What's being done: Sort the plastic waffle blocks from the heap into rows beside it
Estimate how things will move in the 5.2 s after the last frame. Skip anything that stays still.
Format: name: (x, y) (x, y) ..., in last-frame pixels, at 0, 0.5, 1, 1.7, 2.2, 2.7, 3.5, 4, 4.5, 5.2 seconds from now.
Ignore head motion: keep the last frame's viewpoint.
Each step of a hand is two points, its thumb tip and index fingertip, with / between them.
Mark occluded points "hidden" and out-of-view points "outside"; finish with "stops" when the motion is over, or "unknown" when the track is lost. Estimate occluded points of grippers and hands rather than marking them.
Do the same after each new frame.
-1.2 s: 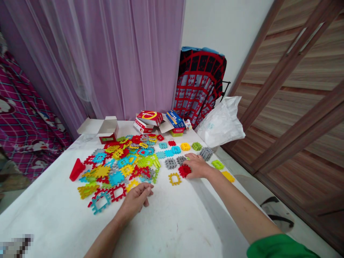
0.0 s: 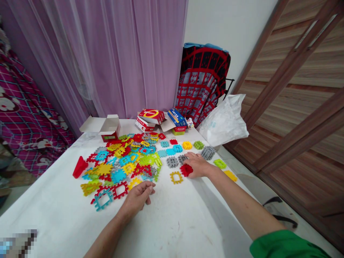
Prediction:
left hand: (155, 187)/(154, 187) (155, 187)/(154, 187) (155, 187)/(154, 187) (155, 187)/(154, 187) (155, 187)/(154, 187) (155, 187)/(154, 187) (155, 188)/(154, 187) (155, 187)/(154, 186) (151, 185)/(150, 186) (145, 186)/(145, 188)
right hand: (189, 177)/(183, 165) (190, 177)/(183, 165) (189, 177)/(182, 166) (189, 177)/(182, 166) (190, 177)/(183, 166) (189, 176)/(183, 166) (190, 177)/(182, 166) (201, 151)/(198, 152) (169, 190)/(168, 193) (165, 193)/(164, 196)

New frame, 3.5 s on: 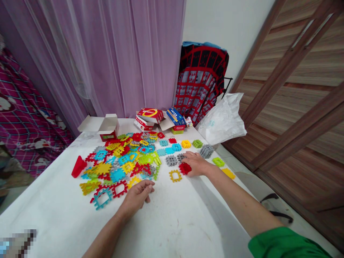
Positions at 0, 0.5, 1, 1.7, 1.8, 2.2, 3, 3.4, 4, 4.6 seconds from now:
red open-frame waffle block: (119, 188) (119, 188) (119, 188) (119, 188) (119, 188) (119, 188) (118, 188) (158, 179) (162, 181) (161, 182)
left hand: (154, 186)/(154, 186) (154, 185)/(154, 185) (150, 184)/(150, 184) (144, 185)/(144, 187) (144, 185)/(144, 188) (140, 188)/(140, 194) (123, 192)/(124, 194) (153, 177)/(151, 187) (161, 186)/(158, 185) (158, 185)/(157, 185)
right hand: (188, 176)/(181, 164) (200, 150)/(197, 151) (168, 188)/(167, 191) (164, 191)/(163, 195) (164, 191)/(163, 195) (166, 191)/(164, 194) (166, 191)/(164, 195) (168, 181)/(164, 177) (165, 184)/(167, 185) (167, 185)/(166, 187)

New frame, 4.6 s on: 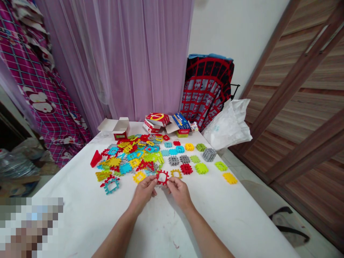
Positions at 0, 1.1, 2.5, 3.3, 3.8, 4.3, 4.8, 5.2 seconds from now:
red open-frame waffle block: (162, 177) (187, 166) stops
left hand: (159, 178)/(158, 180) (140, 167)/(142, 170) (137, 168)/(138, 167) (137, 168)/(138, 168) (137, 169)/(138, 168) (137, 169)/(138, 168) (137, 170)/(139, 170) (133, 166)/(135, 164)
right hand: (167, 180)/(166, 183) (192, 173)/(187, 160) (189, 176)/(184, 162) (189, 176)/(184, 162) (189, 176)/(184, 163) (188, 159)/(185, 153) (167, 172)/(163, 172) (161, 182)/(156, 181)

